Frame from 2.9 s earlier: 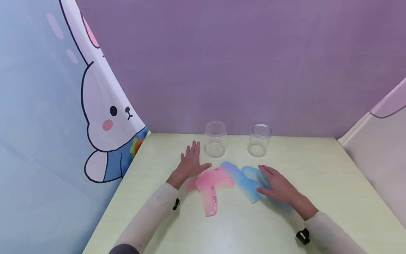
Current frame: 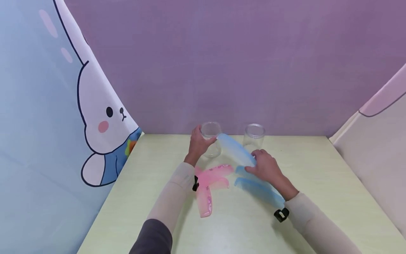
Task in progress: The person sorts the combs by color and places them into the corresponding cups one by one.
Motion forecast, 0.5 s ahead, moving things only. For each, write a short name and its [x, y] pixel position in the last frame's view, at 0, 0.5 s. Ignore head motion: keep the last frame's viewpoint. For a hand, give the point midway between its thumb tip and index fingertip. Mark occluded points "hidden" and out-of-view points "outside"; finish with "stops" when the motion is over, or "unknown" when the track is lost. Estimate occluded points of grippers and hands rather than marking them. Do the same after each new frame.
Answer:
blue comb: [237, 150] [234, 142]
right hand: [248, 162] [246, 152]

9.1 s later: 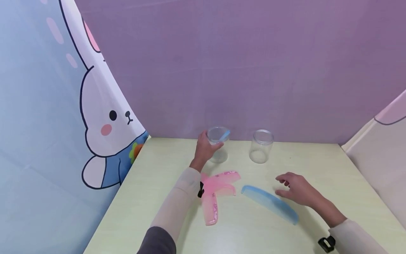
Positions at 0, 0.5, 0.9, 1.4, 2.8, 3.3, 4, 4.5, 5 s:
blue comb: [271, 202] [271, 202] [269, 201] [270, 200] [264, 176] [257, 161] [244, 146] [242, 138] [230, 133]
right hand: [274, 188] [282, 207] [283, 214] [284, 212] [278, 187] [270, 173] [261, 154] [256, 143] [244, 127]

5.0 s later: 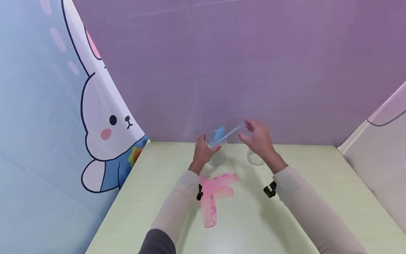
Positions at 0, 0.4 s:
blue comb: [227, 135] [219, 142]

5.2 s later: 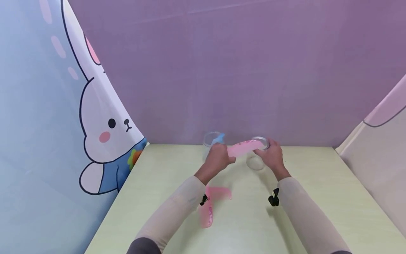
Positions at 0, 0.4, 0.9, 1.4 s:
pink patterned comb: [244, 148] [246, 145] [251, 143] [254, 143]
left hand: [228, 159] [232, 153] [242, 137] [247, 143]

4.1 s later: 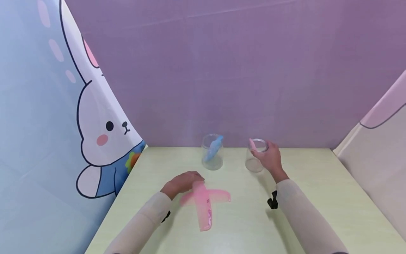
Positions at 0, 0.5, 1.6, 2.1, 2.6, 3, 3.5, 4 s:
pink patterned comb: [203, 205] [203, 205] [214, 197] [219, 192] [222, 179] [221, 169] [223, 159] [230, 152]
left hand: [197, 184] [200, 186] [198, 186] [200, 186] [202, 180] [203, 172] [206, 164] [214, 159]

